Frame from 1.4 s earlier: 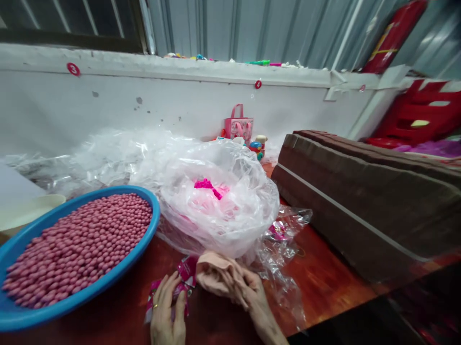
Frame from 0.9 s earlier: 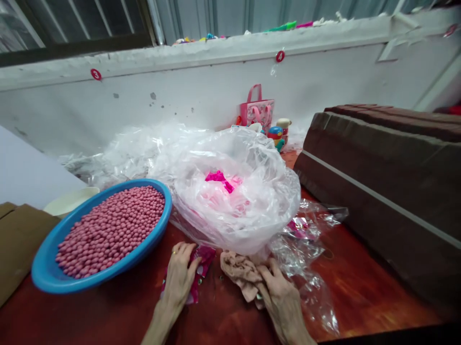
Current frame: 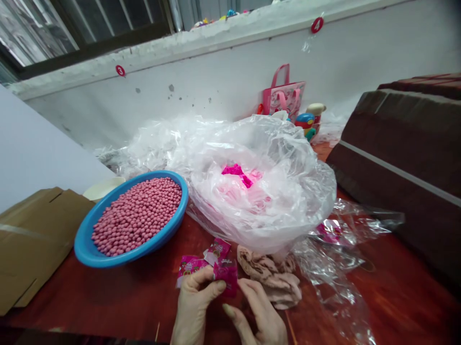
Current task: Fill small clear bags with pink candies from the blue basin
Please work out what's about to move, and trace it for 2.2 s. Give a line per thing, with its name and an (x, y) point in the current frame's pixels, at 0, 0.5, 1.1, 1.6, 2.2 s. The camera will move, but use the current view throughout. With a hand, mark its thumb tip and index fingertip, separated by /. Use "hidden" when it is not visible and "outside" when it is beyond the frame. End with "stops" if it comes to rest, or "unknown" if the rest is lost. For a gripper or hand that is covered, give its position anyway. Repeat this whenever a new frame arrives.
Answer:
magenta candy packet: (225, 276) (225, 289) (227, 284) (231, 292) (229, 297)
left hand: (227, 282)/(224, 278) (225, 288)/(222, 283) (219, 282)/(217, 271) (226, 287)/(230, 291) (223, 276)/(218, 287)
right hand: (233, 304)/(234, 281) (233, 299)/(230, 305) (241, 293)/(236, 298) (244, 295)/(238, 304) (236, 286)/(233, 301)

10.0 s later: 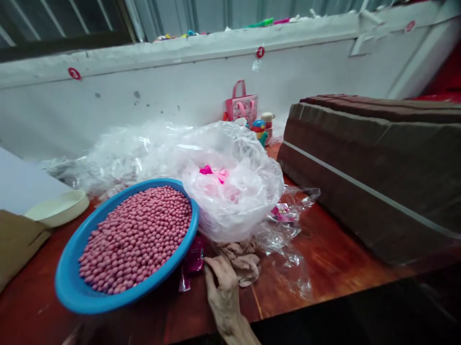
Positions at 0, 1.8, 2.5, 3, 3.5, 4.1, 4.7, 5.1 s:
handful of small clear bags: hidden hidden (137, 187) (146, 178) (131, 167) (158, 232) (174, 242) (174, 242)
small bunch of clear bags: hidden hidden hidden hidden hidden hidden (130, 179) (139, 190)
right hand: (212, 266)/(200, 261) (136, 168)/(136, 171) (145, 190)/(154, 171) (137, 164)/(144, 165) (112, 141)/(124, 140) (137, 198)/(140, 181) (142, 179)/(137, 175) (145, 196)/(144, 185)

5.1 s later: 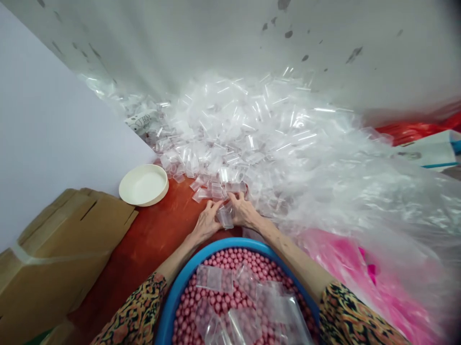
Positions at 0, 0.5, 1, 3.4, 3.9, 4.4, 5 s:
small bunch of clear bags: (225, 215) (227, 218) (250, 303) hidden hidden hidden hidden
left hand: (228, 221)/(225, 202) (235, 220)/(234, 203) (252, 308)/(264, 273) outside outside outside outside
right hand: (227, 218)/(227, 194) (226, 216)/(224, 202) (250, 291)/(243, 268) outside outside outside outside

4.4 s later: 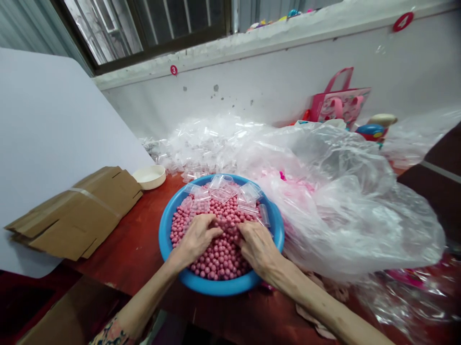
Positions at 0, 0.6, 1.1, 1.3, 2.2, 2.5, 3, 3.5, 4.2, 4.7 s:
small clear candy bag: (227, 227) (222, 227) (221, 228) (223, 231) (219, 238) (217, 243) (212, 246) (210, 242) (177, 210) (174, 212)
left hand: (223, 230)/(214, 233) (225, 234)/(222, 231) (222, 236)/(215, 229) (225, 240)/(218, 232) (218, 239)/(217, 226) (224, 248)/(222, 236) (226, 253)/(223, 246) (220, 246)/(219, 243) (181, 212)/(180, 210) (178, 209)/(176, 211)
right hand: (241, 237)/(237, 239) (230, 233)/(245, 242) (232, 234)/(242, 242) (229, 240)/(245, 247) (228, 250)/(234, 252) (226, 253)/(234, 257) (225, 258)/(217, 248) (222, 246)/(220, 224) (184, 209)/(181, 213) (187, 211)/(182, 214)

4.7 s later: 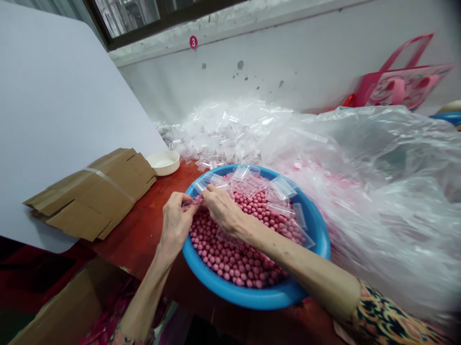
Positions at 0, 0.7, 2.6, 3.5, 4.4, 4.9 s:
small clear candy bag: (193, 202) (195, 202) (193, 212) stops
small clear candy bag: hidden hidden (250, 220) (264, 224) (262, 229) (263, 218)
left hand: (198, 199)/(195, 201) (196, 205)/(198, 202) (238, 224)/(242, 231) (234, 228)/(246, 220) (243, 226)/(240, 231) (252, 217)/(251, 222)
right hand: (207, 202)/(202, 206) (200, 202)/(197, 206) (259, 231)/(253, 233) (271, 234)/(274, 239) (283, 255)/(266, 239) (279, 230)/(274, 235)

